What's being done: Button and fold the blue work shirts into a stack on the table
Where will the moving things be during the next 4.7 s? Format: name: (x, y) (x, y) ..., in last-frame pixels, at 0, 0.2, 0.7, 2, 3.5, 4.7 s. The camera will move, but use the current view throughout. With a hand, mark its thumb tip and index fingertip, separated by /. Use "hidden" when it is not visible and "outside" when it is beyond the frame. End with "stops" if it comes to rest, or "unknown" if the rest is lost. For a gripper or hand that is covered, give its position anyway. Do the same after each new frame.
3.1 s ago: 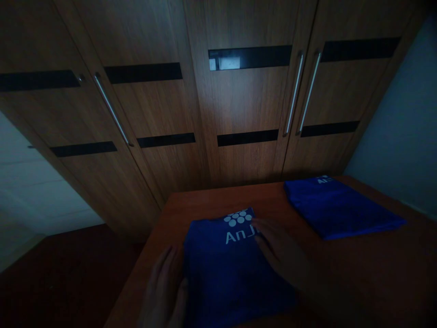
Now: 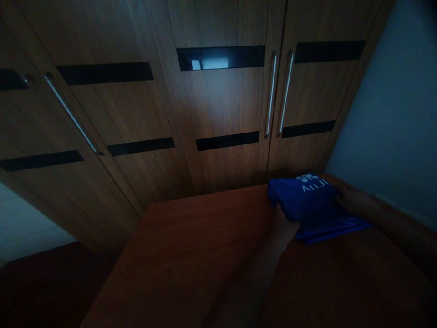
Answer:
blue work shirt: (309, 202) (309, 205) (317, 206) stops
left hand: (303, 225)/(289, 203) (306, 230)/(294, 211) (272, 245)/(273, 235) (226, 245)/(234, 232) stops
right hand: (332, 191)/(329, 184) (323, 202)/(323, 189) (311, 221)/(305, 210) (224, 239)/(222, 247) stops

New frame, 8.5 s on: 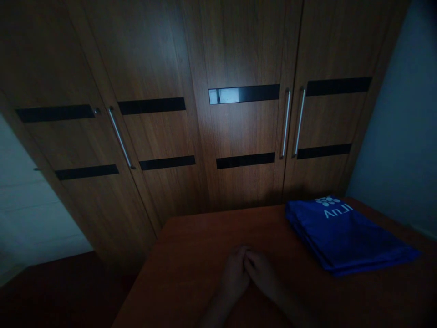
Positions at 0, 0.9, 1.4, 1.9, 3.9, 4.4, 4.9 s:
blue work shirt: (345, 234) (345, 234) (345, 234) (345, 234) (328, 234) (266, 244) (237, 255)
blue work shirt: hidden hidden hidden hidden (346, 268) (270, 280) (242, 295)
left hand: (246, 267)/(255, 252) (246, 266)/(255, 252) (246, 267)/(256, 253) (246, 266)/(255, 252) (300, 239)/(296, 230) (237, 240)/(240, 239) (209, 245)/(209, 239)
right hand: (245, 259)/(242, 268) (245, 259)/(242, 268) (245, 260)/(242, 268) (245, 260)/(242, 268) (351, 224)/(351, 221) (291, 242)/(288, 230) (268, 255)/(271, 239)

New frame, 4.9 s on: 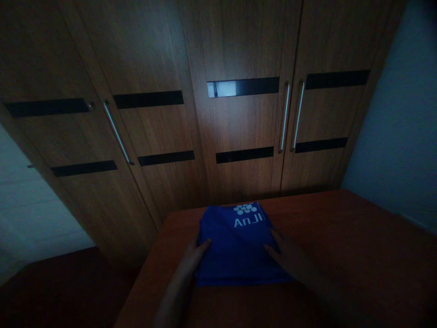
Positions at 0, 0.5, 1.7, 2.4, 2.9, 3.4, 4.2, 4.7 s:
blue work shirt: (238, 244) (236, 245) (233, 239) (235, 244) (272, 239) (274, 244) (271, 235) (263, 253)
left hand: (210, 237)/(210, 231) (206, 237)/(204, 229) (241, 255)/(247, 248) (207, 237)/(204, 229) (210, 240)/(212, 237) (204, 239)/(206, 236) (208, 222)/(205, 210) (188, 257)/(186, 235)
right hand: (267, 244)/(270, 230) (267, 243)/(268, 228) (240, 234)/(236, 233) (259, 222)/(253, 221) (330, 215)/(320, 218) (328, 232)/(324, 229) (329, 215)/(322, 206) (332, 239)/(319, 224)

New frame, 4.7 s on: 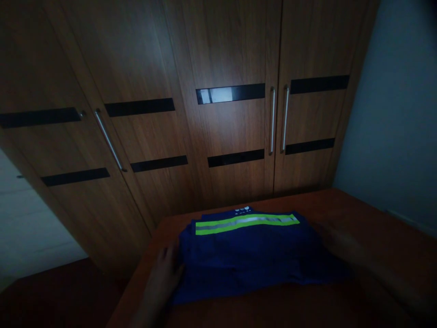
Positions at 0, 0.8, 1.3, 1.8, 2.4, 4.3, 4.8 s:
blue work shirt: (253, 255) (250, 242) (248, 251) (248, 250) (251, 247) (251, 262) (253, 264)
left hand: (180, 263)/(178, 241) (201, 204)/(198, 196) (214, 233)/(214, 225) (178, 216)/(178, 215) (212, 240)/(210, 226) unknown
right hand: (322, 239)/(310, 224) (280, 196)/(278, 182) (282, 223)/(276, 217) (312, 199)/(312, 200) (290, 223)/(287, 217) (259, 244)/(260, 245) (257, 232)/(258, 237)

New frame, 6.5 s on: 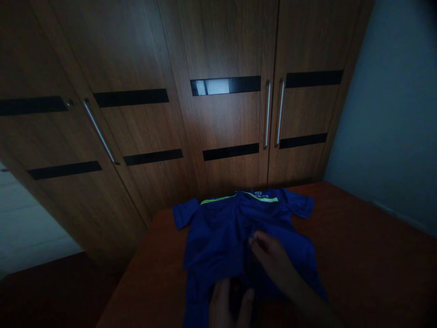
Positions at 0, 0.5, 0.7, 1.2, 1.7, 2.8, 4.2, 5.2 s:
right hand: (249, 239)/(257, 252) (244, 256)/(242, 254) (244, 266)/(239, 257) (246, 265)/(240, 274) (246, 268)/(245, 278) (254, 263)/(255, 268) (248, 246)/(244, 246) (277, 227)/(275, 225)

